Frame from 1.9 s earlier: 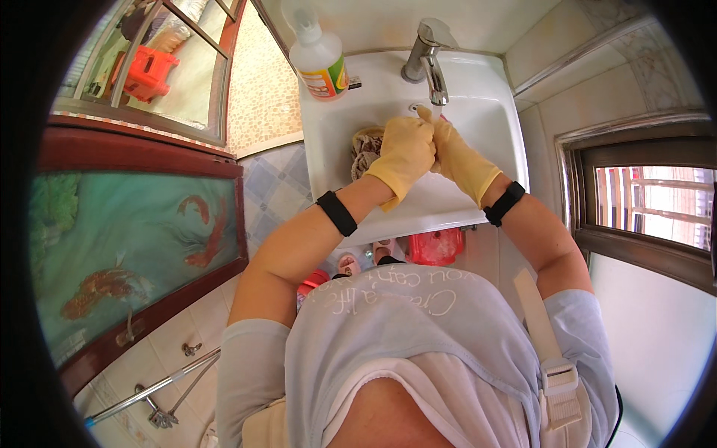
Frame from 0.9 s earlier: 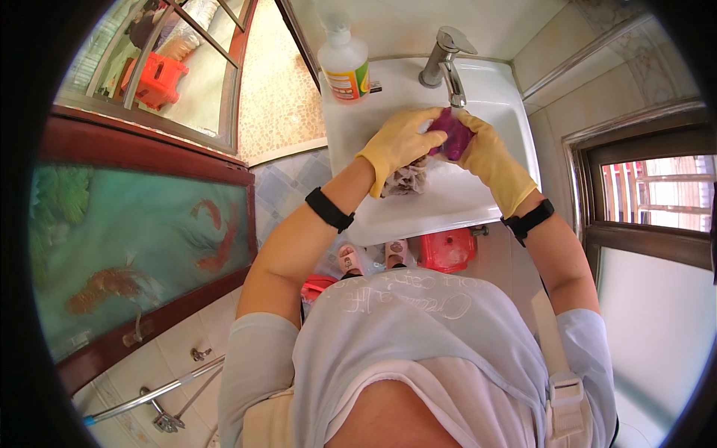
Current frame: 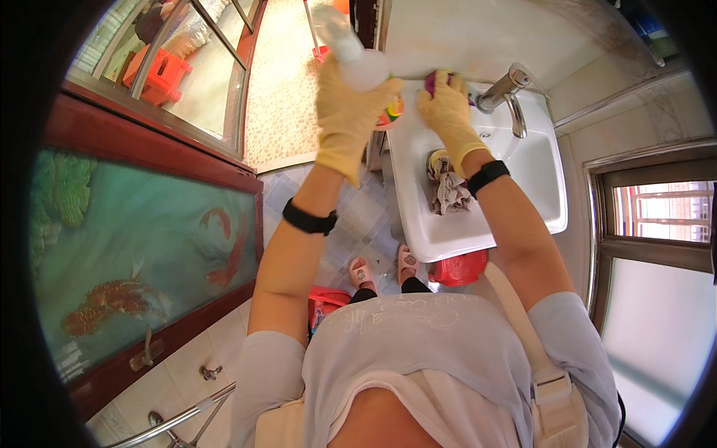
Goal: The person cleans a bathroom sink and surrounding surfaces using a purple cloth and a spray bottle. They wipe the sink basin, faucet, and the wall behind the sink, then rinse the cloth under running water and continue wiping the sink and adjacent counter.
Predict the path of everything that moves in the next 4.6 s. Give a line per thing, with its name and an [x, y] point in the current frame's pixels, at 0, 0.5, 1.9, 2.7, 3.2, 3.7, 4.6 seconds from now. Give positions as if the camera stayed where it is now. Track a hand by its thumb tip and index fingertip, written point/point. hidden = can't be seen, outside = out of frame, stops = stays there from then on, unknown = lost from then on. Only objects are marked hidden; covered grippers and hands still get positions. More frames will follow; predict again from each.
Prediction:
purple cloth: [435, 83] [434, 84] [532, 117] [522, 127] [492, 49] [503, 69] [497, 85]
white spray bottle: [364, 76] [283, 130] [436, 64] [431, 79] stops
left hand: [399, 82]/[351, 51] [315, 128]/[276, 109] [454, 90]/[412, 45] [430, 210]/[408, 161] [426, 212]/[408, 167] [424, 212]/[408, 171] [424, 210]/[407, 174]
right hand: [423, 93]/[439, 69] [433, 95]/[428, 84] [528, 113]/[526, 100] [525, 131]/[524, 110] [503, 54]/[491, 43] [514, 79]/[502, 64] [499, 97]/[509, 88]

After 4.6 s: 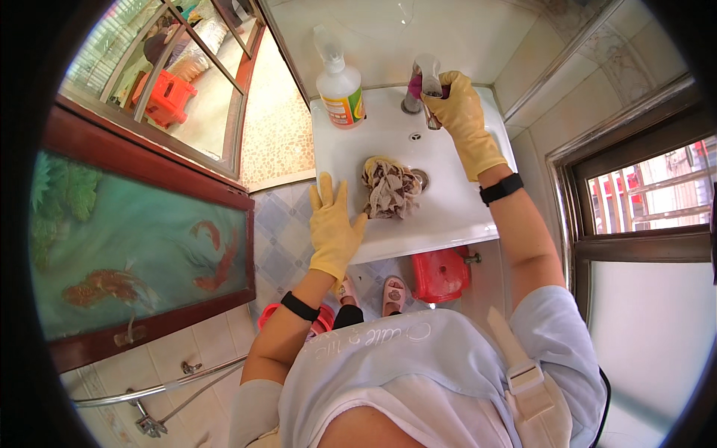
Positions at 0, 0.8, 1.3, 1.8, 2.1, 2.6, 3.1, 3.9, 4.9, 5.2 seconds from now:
purple cloth: [419, 85] [431, 141] [419, 104] [406, 67] [417, 111] [439, 81] [444, 146] [507, 10] outside [460, 51]
left hand: [361, 218]/[342, 183] [369, 216]/[350, 182] [375, 220]/[361, 186] [370, 222]/[362, 186] [370, 225]/[362, 188] [367, 224]/[359, 186] [385, 202]/[378, 160] [366, 235]/[347, 197] [369, 243]/[352, 215] [368, 242]/[352, 214]
right hand: [421, 97]/[436, 86] [430, 138]/[434, 130] [409, 83]/[412, 82] [405, 89]/[406, 86] [419, 125]/[422, 124] [456, 93]/[444, 77] [457, 143]/[453, 137] [508, 10]/[515, 1] outside [462, 64]/[444, 48]

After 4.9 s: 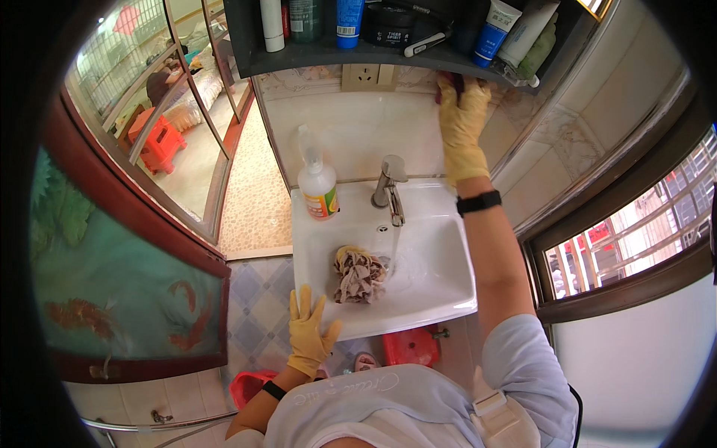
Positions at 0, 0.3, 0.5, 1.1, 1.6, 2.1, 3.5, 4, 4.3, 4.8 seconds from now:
purple cloth: [450, 83] [423, 144] [430, 77] [406, 84] [424, 113] [415, 237] [470, 117] [423, 220] [394, 258] [372, 130]
left hand: [338, 324]/[323, 298] [338, 323]/[323, 298] [337, 324]/[322, 299] [337, 323]/[321, 298] [337, 323]/[320, 298] [338, 323]/[321, 297] [336, 324]/[321, 298] [334, 318]/[317, 288] [329, 215]/[295, 176] [330, 168]/[325, 163]
right hand: [440, 85]/[451, 66] [425, 157]/[409, 142] [420, 95]/[419, 72] [410, 105]/[404, 88] [427, 129]/[432, 114] [408, 226]/[403, 218] [469, 124]/[475, 113] [419, 224]/[415, 212] [395, 252]/[399, 241] [373, 123]/[390, 119]

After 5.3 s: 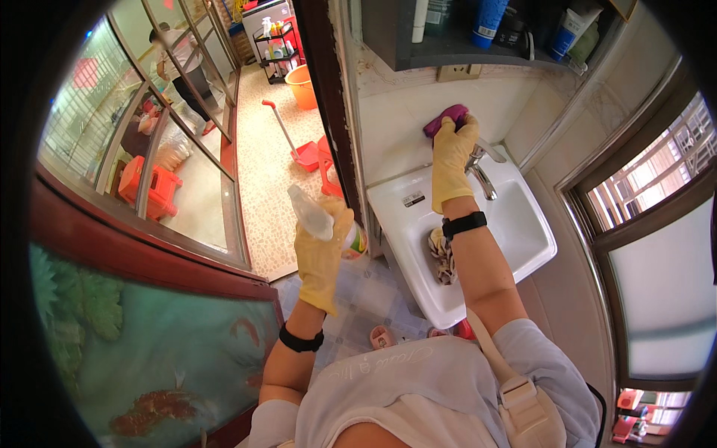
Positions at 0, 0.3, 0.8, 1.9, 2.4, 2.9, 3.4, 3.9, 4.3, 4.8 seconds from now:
purple cloth: [446, 119] [402, 93] [391, 84] [454, 132] [469, 221] [444, 179] [418, 164] [477, 221] [482, 225] [445, 172]
white spray bottle: [332, 227] [324, 242] [324, 248] [325, 250] [349, 229] [344, 228] [323, 237] [364, 206] [361, 212] [349, 220]
left hand: [348, 215]/[336, 207] [337, 229]/[327, 224] [338, 236]/[327, 229] [340, 239]/[328, 228] [367, 216]/[356, 208] [361, 218]/[350, 210] [337, 223]/[328, 217] [387, 199]/[375, 187] [382, 200]/[370, 190] [369, 205]/[357, 197]
right hand: [436, 120]/[445, 119] [402, 92]/[415, 75] [386, 92]/[391, 67] [439, 134]/[447, 132] [466, 211]/[466, 204] [448, 181]/[447, 157] [423, 178]/[413, 168] [486, 226]/[476, 212] [490, 220]/[486, 211] [451, 167]/[448, 159]

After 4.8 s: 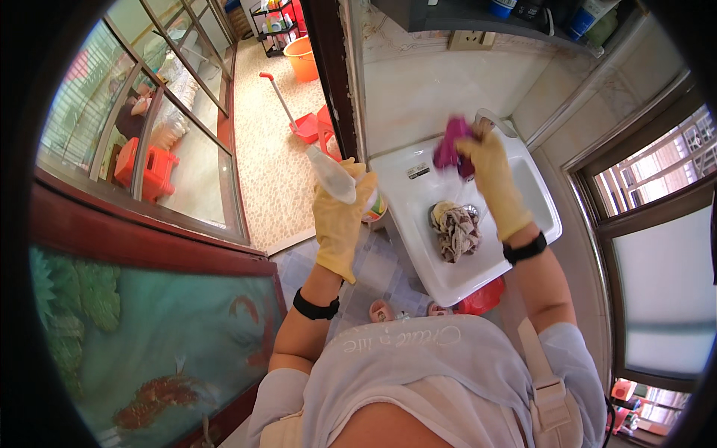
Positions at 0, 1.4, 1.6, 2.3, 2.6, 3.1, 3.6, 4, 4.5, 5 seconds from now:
purple cloth: [455, 147] [476, 71] [474, 93] [511, 98] [478, 125] [491, 183] [539, 60] [563, 63] [501, 153] [476, 197]
white spray bottle: [353, 193] [421, 145] [418, 147] [413, 153] stops
left hand: [374, 178]/[362, 169] [437, 142]/[409, 120] [435, 155]/[401, 126] [425, 223]/[385, 195] [413, 226]/[386, 195] [408, 226]/[384, 195] stops
right hand: [461, 142]/[458, 133] [489, 84]/[480, 64] [483, 105]/[472, 87] [522, 99]/[515, 89] [488, 120]/[484, 112] [484, 182]/[474, 164] [539, 73]/[538, 61] [570, 85]/[564, 66] [508, 150]/[503, 145] [487, 186]/[478, 184]

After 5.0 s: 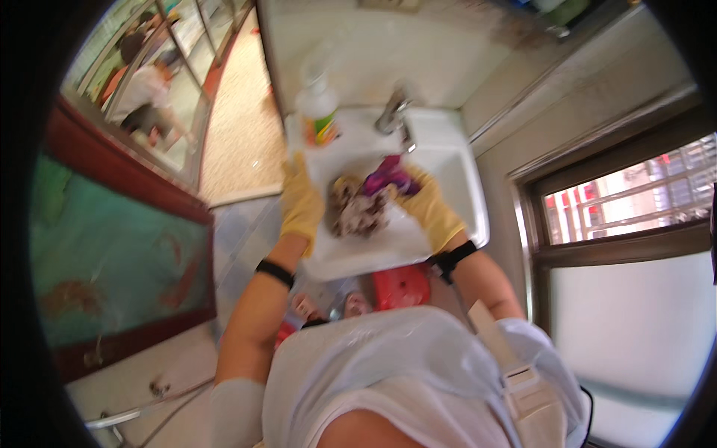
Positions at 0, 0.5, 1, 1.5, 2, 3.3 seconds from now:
purple cloth: [390, 177] [616, 44] [590, 69] [563, 96] [629, 12] [549, 48]
right hand: [404, 167]/[397, 165] [606, 49]/[614, 42] [587, 70]/[597, 60] [551, 96]/[560, 101] [614, 2]/[616, 8] [562, 56]/[561, 47]

